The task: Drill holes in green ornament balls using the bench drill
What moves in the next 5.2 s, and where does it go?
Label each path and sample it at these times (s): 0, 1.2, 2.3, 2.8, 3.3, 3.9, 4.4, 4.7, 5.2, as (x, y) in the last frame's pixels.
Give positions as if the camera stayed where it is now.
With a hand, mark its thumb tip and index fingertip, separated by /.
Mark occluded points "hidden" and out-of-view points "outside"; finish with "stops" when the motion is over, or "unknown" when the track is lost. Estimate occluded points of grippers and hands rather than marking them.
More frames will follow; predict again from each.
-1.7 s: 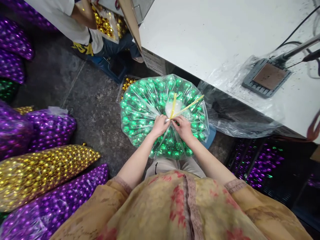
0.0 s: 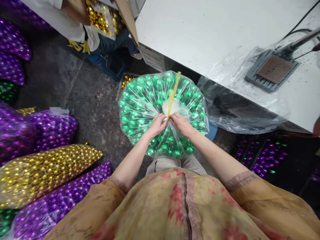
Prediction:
yellow tie strip: (170, 107) (171, 109) (173, 117) (170, 126) (166, 126) stops

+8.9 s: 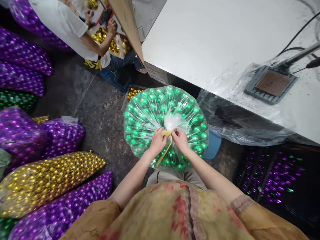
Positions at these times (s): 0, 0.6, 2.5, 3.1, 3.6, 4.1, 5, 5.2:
clear plastic bag of green ornament balls: (166, 127) (165, 129) (170, 127) (170, 129) (169, 130) (174, 129) (179, 136) (175, 137)
yellow tie strip: (170, 140) (167, 137) (219, 168) hidden hidden outside hidden hidden
left hand: (169, 133)/(168, 137) (170, 134)/(169, 139) (165, 155)/(171, 150) unknown
right hand: (172, 132)/(172, 136) (172, 132)/(175, 135) (199, 168)/(198, 177) unknown

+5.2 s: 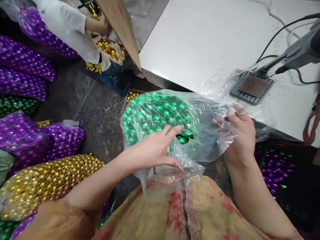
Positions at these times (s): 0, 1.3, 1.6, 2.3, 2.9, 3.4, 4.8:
clear plastic bag of green ornament balls: (162, 131) (161, 127) (162, 128) (162, 126) (162, 128) (163, 131) (161, 124)
left hand: (180, 158)/(183, 131) (170, 144)/(170, 130) (145, 135)/(152, 112) (140, 132)/(147, 104) (137, 146)/(144, 120) (131, 142)/(136, 121) (116, 119)/(117, 105)
right hand: (224, 109)/(231, 109) (176, 151)/(164, 151) (198, 143)/(201, 144) (223, 145)/(230, 146) (184, 182)/(179, 163) (182, 184)/(177, 176) (230, 141)/(230, 137)

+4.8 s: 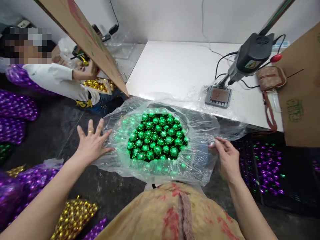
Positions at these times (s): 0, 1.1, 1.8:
clear plastic bag of green ornament balls: (155, 139) (152, 133) (149, 135)
left hand: (113, 143)/(113, 130) (174, 181)/(185, 153) (174, 188)/(176, 180)
right hand: (214, 140)/(214, 137) (213, 154)/(211, 157) (224, 171)/(217, 171)

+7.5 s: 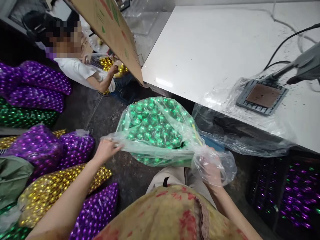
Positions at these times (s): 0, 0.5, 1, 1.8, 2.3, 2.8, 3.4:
yellow tie strip: (198, 137) hidden hidden (188, 151) (228, 141) (192, 127) (181, 134)
left hand: (128, 145)/(124, 145) (118, 115)/(107, 106) (188, 165)/(197, 134) (186, 166)/(196, 145) (185, 142)/(187, 147) (184, 139)/(182, 140) (181, 133)/(180, 134)

